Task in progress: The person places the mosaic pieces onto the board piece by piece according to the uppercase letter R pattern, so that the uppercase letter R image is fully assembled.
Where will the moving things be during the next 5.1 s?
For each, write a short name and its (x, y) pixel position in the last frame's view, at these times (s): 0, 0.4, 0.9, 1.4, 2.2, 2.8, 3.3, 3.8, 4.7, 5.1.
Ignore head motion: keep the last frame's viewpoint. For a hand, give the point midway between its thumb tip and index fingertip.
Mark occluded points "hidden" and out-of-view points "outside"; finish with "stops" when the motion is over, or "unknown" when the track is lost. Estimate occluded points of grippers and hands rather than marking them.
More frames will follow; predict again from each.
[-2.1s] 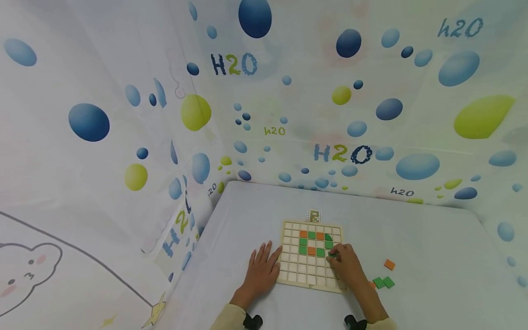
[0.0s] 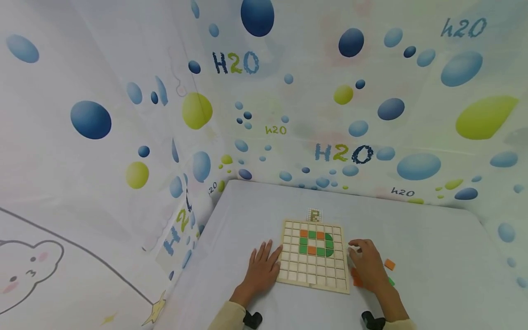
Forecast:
orange square mosaic tile: (389, 265) (390, 264) (390, 263) (384, 262) (371, 257) (361, 255) (334, 251) (308, 256) (303, 258) (302, 258)
right hand: (343, 247) (374, 250) (384, 262) (378, 261) (365, 256) (353, 254) (325, 249) (300, 254) (295, 260) (295, 261)

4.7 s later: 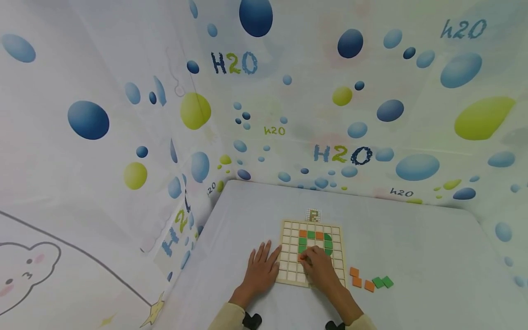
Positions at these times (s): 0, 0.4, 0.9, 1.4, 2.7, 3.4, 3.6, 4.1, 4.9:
orange square mosaic tile: (354, 272) (354, 272) (354, 272) (354, 272) (360, 264) (355, 260) (353, 259) (346, 254) (306, 267)
right hand: (294, 261) (294, 262) (316, 261) (351, 266) (353, 263) (347, 259) (345, 258) (338, 252) (297, 266)

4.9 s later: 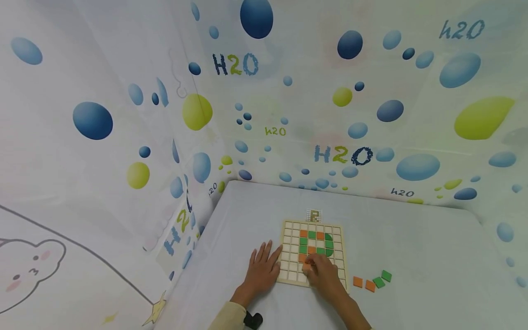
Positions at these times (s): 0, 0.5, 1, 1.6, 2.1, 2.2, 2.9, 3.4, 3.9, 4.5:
right hand: (298, 266) (295, 271) (294, 271) (295, 271) (329, 259) (350, 255) (386, 271) (381, 271) (378, 269) (375, 266)

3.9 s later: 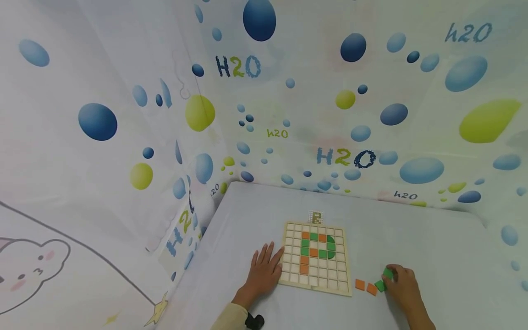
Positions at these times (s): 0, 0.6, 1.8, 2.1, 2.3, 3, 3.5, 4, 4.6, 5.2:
green square mosaic tile: (388, 273) (385, 271) (327, 271) (312, 275) (307, 277) stops
right hand: (380, 272) (377, 269) (319, 271) (302, 275) (297, 278) (296, 282) (298, 283) (311, 280) (372, 273) (374, 280)

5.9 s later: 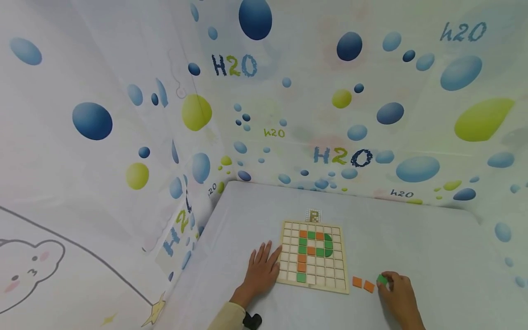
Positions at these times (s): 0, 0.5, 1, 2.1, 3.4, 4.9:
green square mosaic tile: (382, 280) (378, 274) (372, 267) (338, 256) (313, 258) (312, 260)
right hand: (374, 279) (372, 274) (364, 267) (330, 256) (306, 261) (354, 275)

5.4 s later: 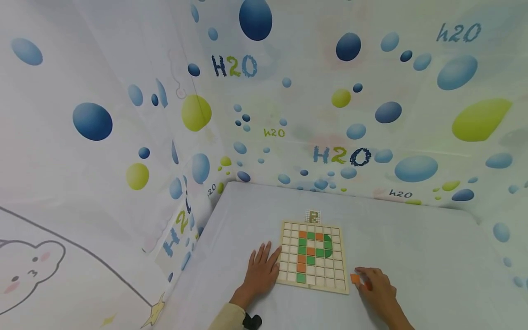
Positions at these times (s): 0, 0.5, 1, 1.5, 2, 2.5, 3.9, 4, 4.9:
orange square mosaic tile: (356, 279) (361, 272) (358, 271) (354, 268) (348, 265) (329, 266) (320, 271) stops
right hand: (351, 278) (356, 273) (352, 271) (348, 269) (341, 264) (322, 267) (314, 274) (314, 274) (342, 275)

